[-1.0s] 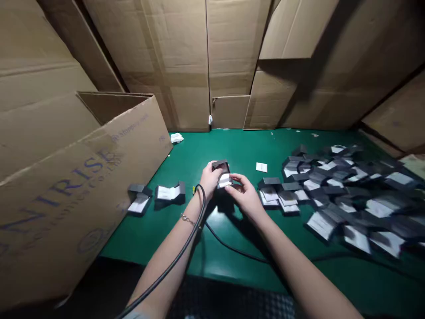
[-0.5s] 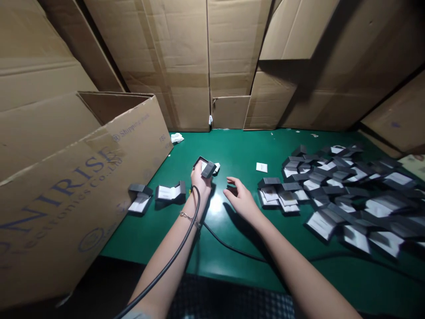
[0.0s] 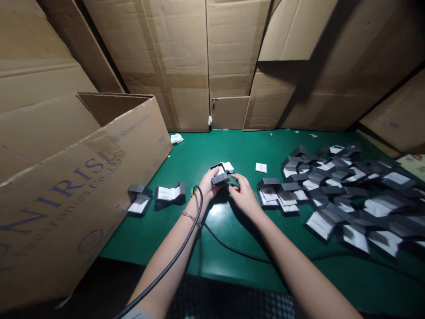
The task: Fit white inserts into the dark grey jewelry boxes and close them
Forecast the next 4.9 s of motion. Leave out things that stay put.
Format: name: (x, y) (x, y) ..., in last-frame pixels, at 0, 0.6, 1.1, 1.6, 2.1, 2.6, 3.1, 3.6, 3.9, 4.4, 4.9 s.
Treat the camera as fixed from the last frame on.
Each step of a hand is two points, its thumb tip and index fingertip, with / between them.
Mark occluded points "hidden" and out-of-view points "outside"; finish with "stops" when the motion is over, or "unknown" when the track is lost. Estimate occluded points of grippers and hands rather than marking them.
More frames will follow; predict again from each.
dark grey jewelry box: (220, 176) (213, 173) (207, 172) (228, 180) (238, 182) (236, 187) stops
white cushion insert: (228, 167) (228, 167) (230, 172) (243, 172) (246, 173) (251, 169) (238, 175) (237, 175) (237, 175) (240, 171) (245, 171)
left hand: (219, 167)/(222, 167) (207, 162)/(205, 160) (202, 162)/(200, 159) (224, 170)/(224, 167) (232, 178)/(231, 169) (227, 179)/(223, 159) (225, 163)/(228, 166) (231, 168)/(239, 170) (231, 168)/(239, 170) (236, 172)/(235, 163) (240, 178)/(240, 165)
right hand: (230, 187)/(230, 175) (222, 172)/(234, 157) (231, 177)/(231, 160) (246, 181)/(243, 160) (247, 181)/(247, 158) (249, 177)/(259, 155) (238, 187)/(250, 163) (236, 187)/(250, 163) (237, 187)/(248, 162) (237, 182)/(253, 160) (240, 179)/(253, 162)

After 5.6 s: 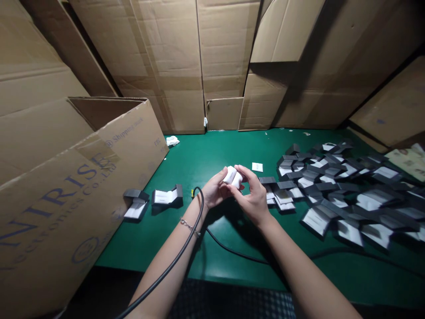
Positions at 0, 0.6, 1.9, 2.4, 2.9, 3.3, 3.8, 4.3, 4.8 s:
dark grey jewelry box: (232, 188) (232, 188) (232, 188) (232, 188) (233, 186) (233, 185) (222, 172) stops
white cushion insert: (232, 177) (235, 178) (236, 178) (245, 168) (239, 171) (238, 171) (236, 176) stops
left hand: (225, 168)/(240, 173) (227, 171)/(240, 172) (226, 171)/(240, 173) (222, 171)/(223, 166) unknown
right hand: (230, 186)/(239, 168) (230, 188)/(241, 166) (231, 189)/(244, 167) (243, 173)/(255, 162) (240, 173)/(246, 164) (238, 174)/(245, 165) (233, 182)/(238, 170) stops

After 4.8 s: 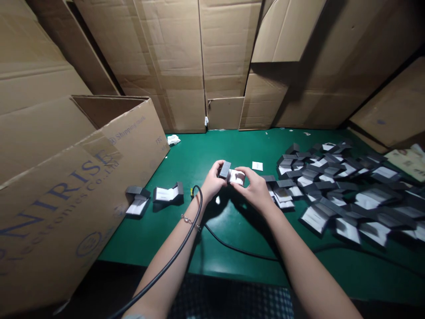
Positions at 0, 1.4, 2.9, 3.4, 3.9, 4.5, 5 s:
dark grey jewelry box: (226, 171) (227, 171) (228, 169) (236, 184) (238, 192) stops
white cushion insert: (236, 177) (237, 177) (234, 167) (235, 170) (236, 177) (235, 180) (235, 180)
left hand: (227, 185)/(227, 166) (229, 184)/(226, 165) (234, 177)/(227, 160) (237, 171)/(237, 172) (231, 169)/(242, 177) stops
right hand: (234, 182)/(236, 171) (233, 184)/(233, 167) (234, 183)/(232, 166) (252, 172)/(247, 166) (240, 177)/(237, 171) (239, 178)/(236, 173) (239, 176)/(235, 174)

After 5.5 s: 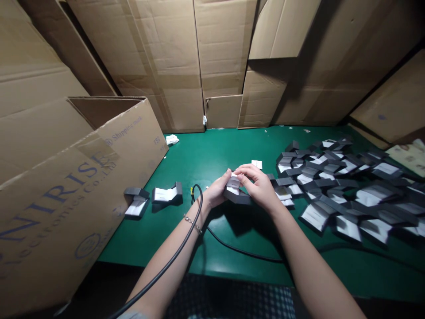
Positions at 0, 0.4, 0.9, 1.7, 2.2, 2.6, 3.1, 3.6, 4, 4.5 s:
dark grey jewelry box: (236, 192) (235, 188) (235, 189) (236, 191) (236, 195) (232, 191) (235, 169) (233, 167) (237, 170) (235, 172)
left hand: (230, 170)/(239, 180) (226, 166)/(238, 174) (226, 166)/(236, 175) (226, 165)/(242, 177) (228, 170)/(242, 180) (224, 168)/(239, 185) (210, 162)/(236, 173) (231, 172)/(234, 170) stops
right hand: (238, 175)/(233, 175) (239, 175)/(238, 172) (239, 174)/(237, 172) (237, 174)/(236, 168) (234, 176)/(234, 175) (233, 176)/(233, 178) (243, 169)/(244, 175) (232, 175)/(233, 182) (236, 171)/(232, 182) (235, 175)/(235, 189)

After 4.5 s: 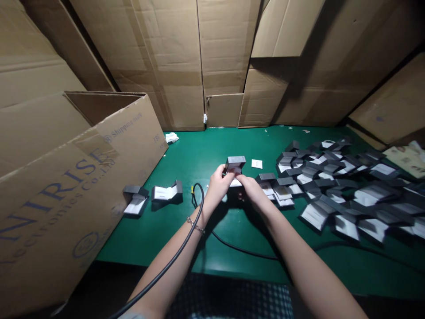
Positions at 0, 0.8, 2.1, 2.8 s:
dark grey jewelry box: (235, 171) (228, 179) (246, 167) (246, 167)
dark grey jewelry box: (167, 192) (167, 192) (167, 192) (200, 181)
dark grey jewelry box: (135, 200) (135, 200) (135, 200) (184, 167)
left hand: (234, 171)/(234, 169) (224, 175)/(221, 164) unknown
right hand: (235, 174)/(235, 188) (229, 180)/(240, 193) (222, 191)/(226, 178) (221, 195)/(223, 197)

